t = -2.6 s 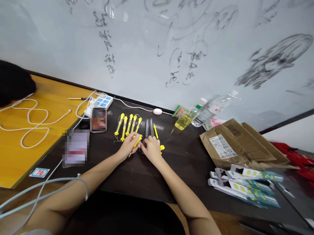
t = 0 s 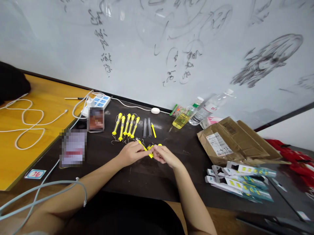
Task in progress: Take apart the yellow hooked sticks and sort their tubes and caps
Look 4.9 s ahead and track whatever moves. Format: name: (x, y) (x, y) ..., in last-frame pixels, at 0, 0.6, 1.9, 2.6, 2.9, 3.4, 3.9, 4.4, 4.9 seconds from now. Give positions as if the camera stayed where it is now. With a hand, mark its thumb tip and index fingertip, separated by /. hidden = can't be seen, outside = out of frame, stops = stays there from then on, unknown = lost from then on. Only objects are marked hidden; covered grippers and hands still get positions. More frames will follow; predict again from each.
yellow plastic rod: (143, 146) (157, 129) (153, 131) stops
yellow hooked stick: (135, 127) (135, 127) (135, 126) (141, 142) (139, 146) (146, 149) stops
left hand: (145, 152)/(149, 153) (145, 151)/(149, 150) (144, 153)/(147, 153) (138, 137)/(140, 134) (140, 138)/(142, 138) (145, 150)/(141, 153) (144, 150)/(147, 146) (144, 153)/(149, 147) (144, 155)/(149, 147)
right hand: (154, 146)/(153, 155) (159, 131)/(160, 134) (135, 127)/(137, 123) (142, 144)/(145, 149) (139, 150)/(142, 155) (153, 138)/(156, 147) (149, 142)/(152, 148) (151, 143)/(153, 149) (152, 144)/(151, 145)

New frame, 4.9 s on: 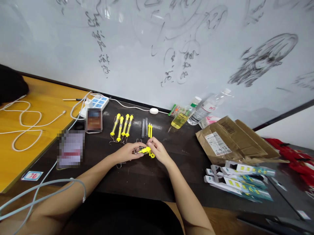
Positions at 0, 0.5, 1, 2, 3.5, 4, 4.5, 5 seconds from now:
yellow hooked stick: (143, 151) (143, 150) (143, 150) (141, 149) (139, 144) (139, 145) (139, 144) (128, 153)
small yellow nut: hidden hidden (150, 148) (164, 145) hidden hidden hidden hidden
left hand: (142, 155)/(148, 147) (142, 155)/(147, 147) (143, 155)/(147, 147) (142, 154)/(145, 147) (140, 147)/(143, 137) (141, 147)/(146, 139) (142, 147)/(146, 139) (140, 141)/(142, 134)
right hand: (150, 144)/(149, 146) (149, 146)/(147, 144) (149, 147)/(148, 142) (162, 145)/(164, 145) (144, 147)/(144, 149) (144, 145)/(144, 150) (145, 145)/(145, 151) (146, 144)/(145, 145)

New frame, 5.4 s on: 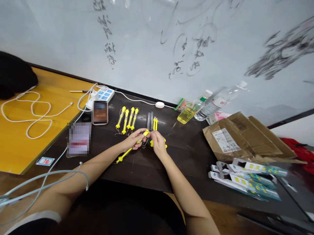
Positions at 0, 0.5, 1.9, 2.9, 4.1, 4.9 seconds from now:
yellow hooked stick: (132, 147) (133, 147) (131, 150) (130, 154) (127, 157) (127, 154)
left hand: (146, 135)/(148, 130) (145, 135)/(148, 131) (146, 135)/(147, 133) (147, 135)/(149, 135) (144, 132)/(143, 136) (143, 131)/(144, 134)
right hand: (153, 134)/(149, 138) (155, 133)/(151, 138) (151, 134)/(152, 139) (150, 134)/(150, 140) (142, 130)/(146, 136) (155, 124)/(154, 131)

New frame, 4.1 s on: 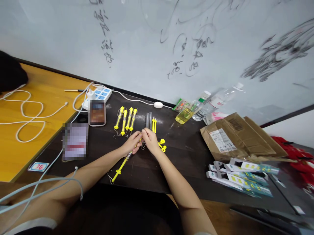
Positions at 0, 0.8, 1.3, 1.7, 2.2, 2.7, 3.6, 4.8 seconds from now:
yellow hooked stick: (126, 159) (127, 156) (127, 154) (127, 154) (127, 153) (137, 141) (147, 139) (137, 155)
clear plastic tube: hidden hidden hidden hidden hidden (144, 131) (153, 136) (146, 155)
metal wire loop: hidden (153, 129) (145, 137) (142, 137) hidden hidden hidden hidden
left hand: (144, 134)/(143, 138) (142, 132)/(144, 135) (135, 129)/(139, 129) (136, 128)/(138, 129) (135, 128)/(138, 130) (142, 134)/(144, 138) (145, 140)/(144, 144) (136, 155)/(135, 155)
right hand: (142, 131)/(145, 137) (155, 125)/(153, 132) (146, 135)/(145, 140) (143, 136)/(144, 136) (123, 165)/(123, 164) (133, 149)/(132, 150) (163, 131)/(161, 131) unknown

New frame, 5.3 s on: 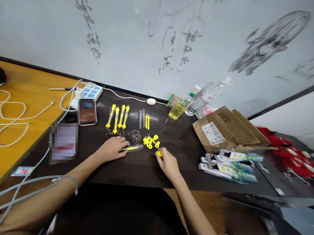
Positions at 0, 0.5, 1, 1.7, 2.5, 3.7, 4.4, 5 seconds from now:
yellow top cap: (159, 153) (160, 147) (142, 137) (128, 123) (130, 128) stops
left hand: (127, 150)/(129, 147) (139, 150)/(143, 143) (142, 138)/(143, 136) (129, 126)/(132, 122) (129, 128)/(132, 129) (129, 130)/(131, 131) (129, 130)/(130, 130) (133, 131)/(133, 131)
right hand: (157, 154)/(157, 154) (161, 144)/(158, 148) (146, 132)/(142, 138) (132, 137)/(132, 137) (136, 132)/(134, 133) (132, 133)/(134, 135) (132, 134)/(134, 137) (136, 131)/(135, 133)

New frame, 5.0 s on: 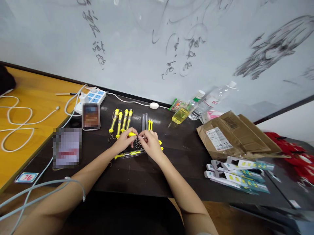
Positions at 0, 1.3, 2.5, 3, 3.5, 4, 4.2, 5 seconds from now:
yellow hooked stick: (127, 155) (127, 155) (127, 155) (127, 155) (124, 156) (129, 147) (142, 147) (141, 152)
yellow top cap: (132, 134) (136, 138) (161, 138) (167, 146) stops
clear plastic tube: (135, 153) (135, 153) (135, 153) (135, 153) (135, 153) (139, 141) (157, 135) (179, 129)
left hand: (136, 137)/(137, 136) (137, 138)/(139, 138) (143, 142)/(144, 139) (134, 140)/(134, 140) (121, 156)/(120, 156) (122, 147)/(122, 148) (140, 143)/(141, 145) (146, 145)/(151, 142)
right hand: (139, 137)/(139, 138) (160, 139)/(159, 138) (160, 140)/(160, 140) (165, 146)/(167, 147) (168, 142)/(168, 142) (150, 143)/(149, 138) (155, 132)/(151, 134) (185, 121)/(176, 127)

